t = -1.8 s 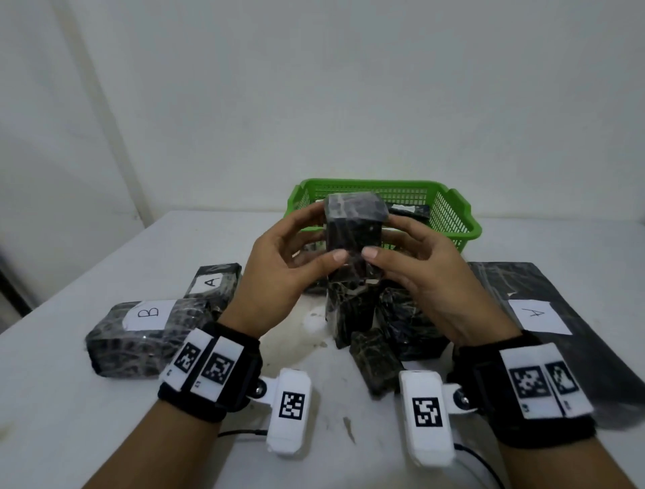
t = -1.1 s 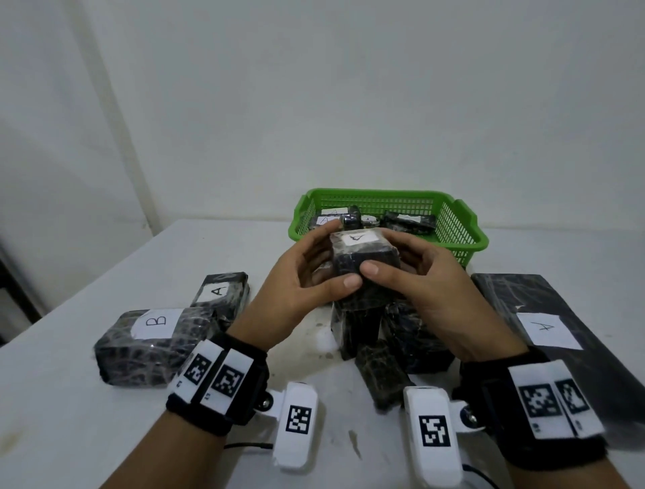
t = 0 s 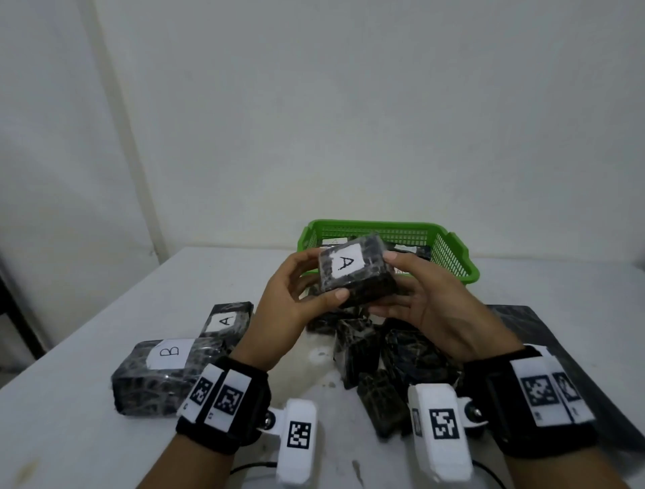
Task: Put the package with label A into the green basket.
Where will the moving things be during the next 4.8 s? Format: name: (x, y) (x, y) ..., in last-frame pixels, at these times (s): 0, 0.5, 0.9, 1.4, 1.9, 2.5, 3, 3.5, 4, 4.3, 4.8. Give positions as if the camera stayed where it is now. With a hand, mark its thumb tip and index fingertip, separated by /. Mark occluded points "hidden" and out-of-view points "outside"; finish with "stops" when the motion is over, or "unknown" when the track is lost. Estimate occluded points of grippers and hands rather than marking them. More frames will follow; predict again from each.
small black wrapped box with A label: (357, 270) (357, 270) (353, 245) (343, 241) (329, 260) (320, 262) stops
flat black wrapped package with large A label: (356, 352) (356, 352) (356, 352) (356, 352) (356, 352) (356, 352) (356, 352) (356, 352) (356, 352) (350, 339) (348, 286)
left hand: (347, 291)/(327, 253) (365, 312)/(346, 247) (355, 266)/(342, 234) (313, 234)/(296, 233) (308, 237)/(310, 251) (307, 236)/(308, 249) (308, 237)/(307, 250) (329, 224)/(311, 215) (369, 313)/(351, 284) (354, 350)/(355, 324) (329, 290)/(335, 285)
right hand: (388, 257)/(369, 259) (382, 231)/(365, 247) (363, 232)/(357, 246) (345, 230)/(355, 242) (332, 258)/(337, 268) (322, 260)/(332, 269) (328, 257)/(337, 264) (363, 241)/(370, 225) (359, 333)/(371, 283) (349, 372)/(351, 323) (356, 290)/(358, 287)

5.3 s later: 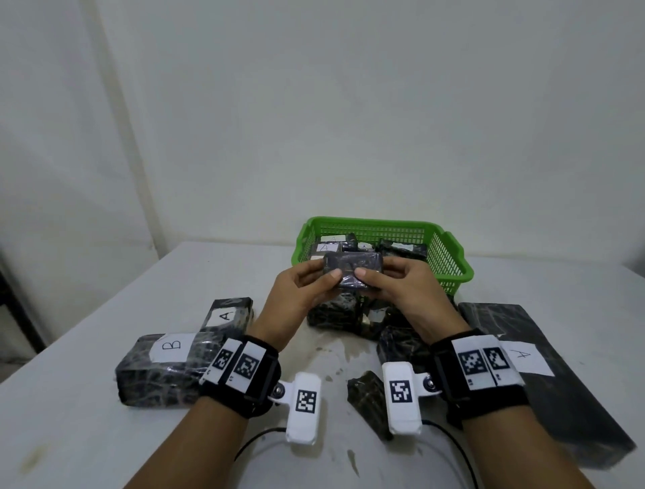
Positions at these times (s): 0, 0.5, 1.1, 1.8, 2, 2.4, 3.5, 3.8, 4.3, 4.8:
flat black wrapped package with large A label: (353, 270) (356, 282) (361, 282) (357, 291) (356, 291) (359, 291) (360, 295) (356, 293) (361, 288) (359, 297)
left hand: (340, 273)/(334, 264) (342, 284)/(342, 270) (345, 292)/(339, 270) (343, 294)/(344, 274) (337, 289)/(340, 275) (349, 301)/(348, 278) (347, 294)/(343, 271) (343, 291)/(339, 270) (349, 308)/(345, 269) (347, 302)/(349, 281)
right hand: (357, 272)/(360, 264) (363, 274)/(363, 270) (362, 289)/(369, 268) (365, 294)/(370, 277) (365, 292)/(368, 275) (363, 299)/(366, 276) (372, 289)/(371, 272) (367, 298)/(370, 273) (373, 288)/(365, 280) (367, 298)/(366, 279)

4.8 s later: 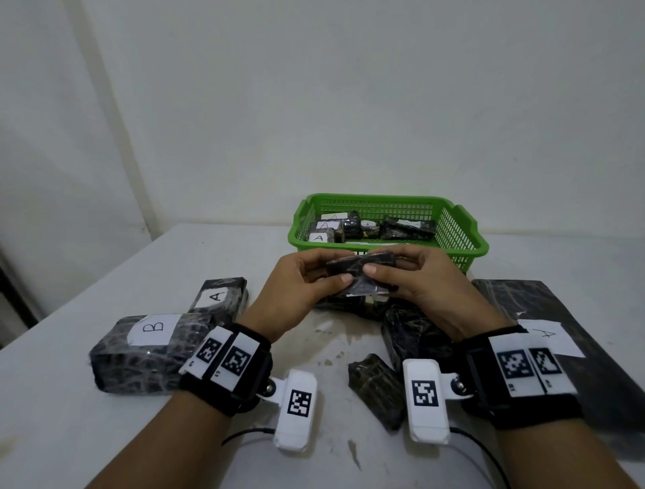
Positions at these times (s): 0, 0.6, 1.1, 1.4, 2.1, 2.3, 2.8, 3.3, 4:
flat black wrapped package with large A label: (361, 273) (353, 262) (359, 264) (360, 264) (352, 269) (354, 269) (362, 262) (360, 264) (354, 253)
left hand: (346, 278)/(349, 255) (329, 265)/(338, 243) (350, 266)/(357, 250) (354, 268)/(359, 250) (348, 273)/(350, 251) (351, 276)/(352, 253) (362, 297)/(350, 234) (355, 288)/(350, 241) (351, 279)/(338, 233)
right hand: (369, 271)/(368, 253) (380, 263)/(370, 239) (365, 264)/(360, 249) (365, 263)/(365, 246) (359, 271)/(360, 245) (360, 268)/(363, 246) (366, 262)/(360, 259) (365, 258)/(358, 258) (362, 274)/(365, 234)

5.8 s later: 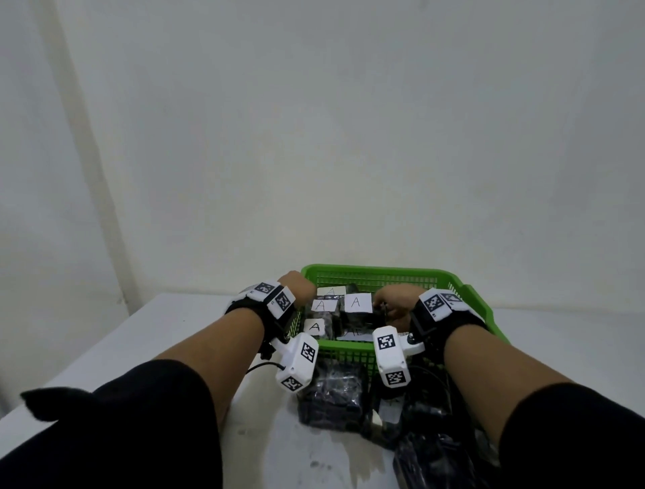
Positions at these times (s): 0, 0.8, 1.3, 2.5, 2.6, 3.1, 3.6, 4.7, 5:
long black wrapped package with blue A label: hidden hidden hidden (538, 454) (541, 448) (520, 441) (504, 456) (374, 367) (377, 383)
left hand: (304, 287)/(299, 291) (302, 293)/(294, 286) (305, 291)/(295, 299) (535, 472)/(479, 443) (545, 472)/(477, 443) (507, 451)/(464, 409) (466, 394)/(475, 365) (344, 364)/(345, 344) (348, 379)/(350, 357)
right hand: (377, 306)/(381, 306) (362, 314)/(377, 311) (382, 286)/(387, 294) (533, 459)/(505, 424) (533, 452)/(503, 424) (544, 444)/(496, 390) (524, 467)/(488, 389) (398, 378)/(391, 345) (390, 366)/(385, 357)

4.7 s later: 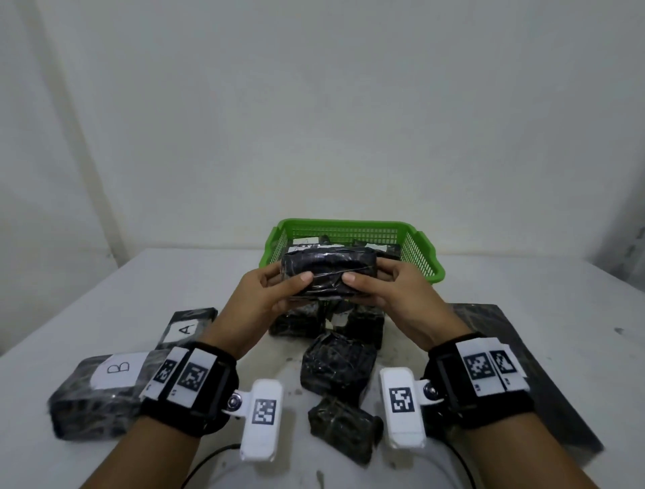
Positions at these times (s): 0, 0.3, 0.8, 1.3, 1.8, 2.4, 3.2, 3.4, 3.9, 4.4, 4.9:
long black wrapped package with blue A label: (329, 271) (332, 282) (336, 289) (329, 289) (334, 303) (334, 297) (334, 297) (332, 295) (331, 297) (332, 299) (331, 293)
left hand: (308, 274)/(311, 266) (311, 286)/(315, 276) (317, 295)/(318, 281) (314, 302)/(305, 271) (315, 305)/(318, 290) (316, 306)/(317, 285) (313, 298)/(314, 286) (312, 296)/(313, 285) (311, 307)/(305, 270) (316, 303)/(316, 285) (319, 307)/(320, 286)
right hand: (347, 280)/(347, 266) (343, 275)/(342, 275) (350, 286)/(348, 279) (349, 294)/(347, 276) (347, 297)/(351, 285) (349, 305)/(353, 275) (349, 288)/(352, 283) (347, 299)/(348, 286) (349, 307)/(348, 277) (354, 298)/(355, 274) (356, 295)/(358, 265)

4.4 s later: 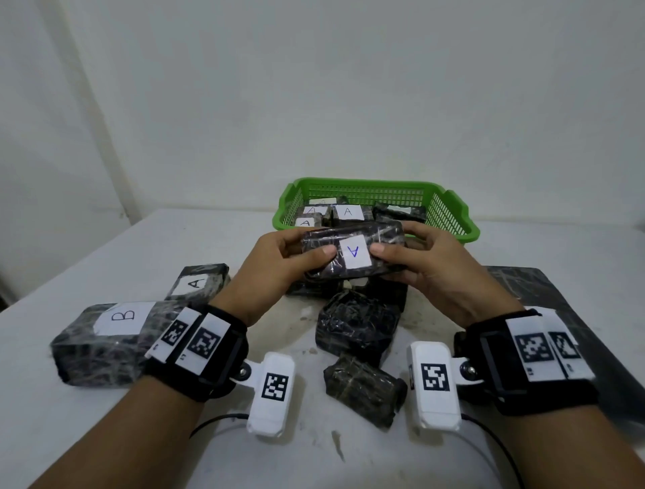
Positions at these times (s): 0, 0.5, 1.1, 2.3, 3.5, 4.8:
long black wrapped package with blue A label: (353, 251) (352, 244) (354, 235) (339, 246) (351, 238) (361, 214)
left hand: (334, 253)/(334, 236) (337, 258)/(339, 238) (343, 272)/(336, 226) (342, 262)/(336, 218) (347, 245)/(348, 230) (321, 211)/(316, 208)
right hand: (378, 248)/(379, 228) (380, 244)/(383, 216) (377, 224)/(349, 229) (351, 250)/(352, 224) (363, 256)/(352, 222) (391, 210)/(378, 215)

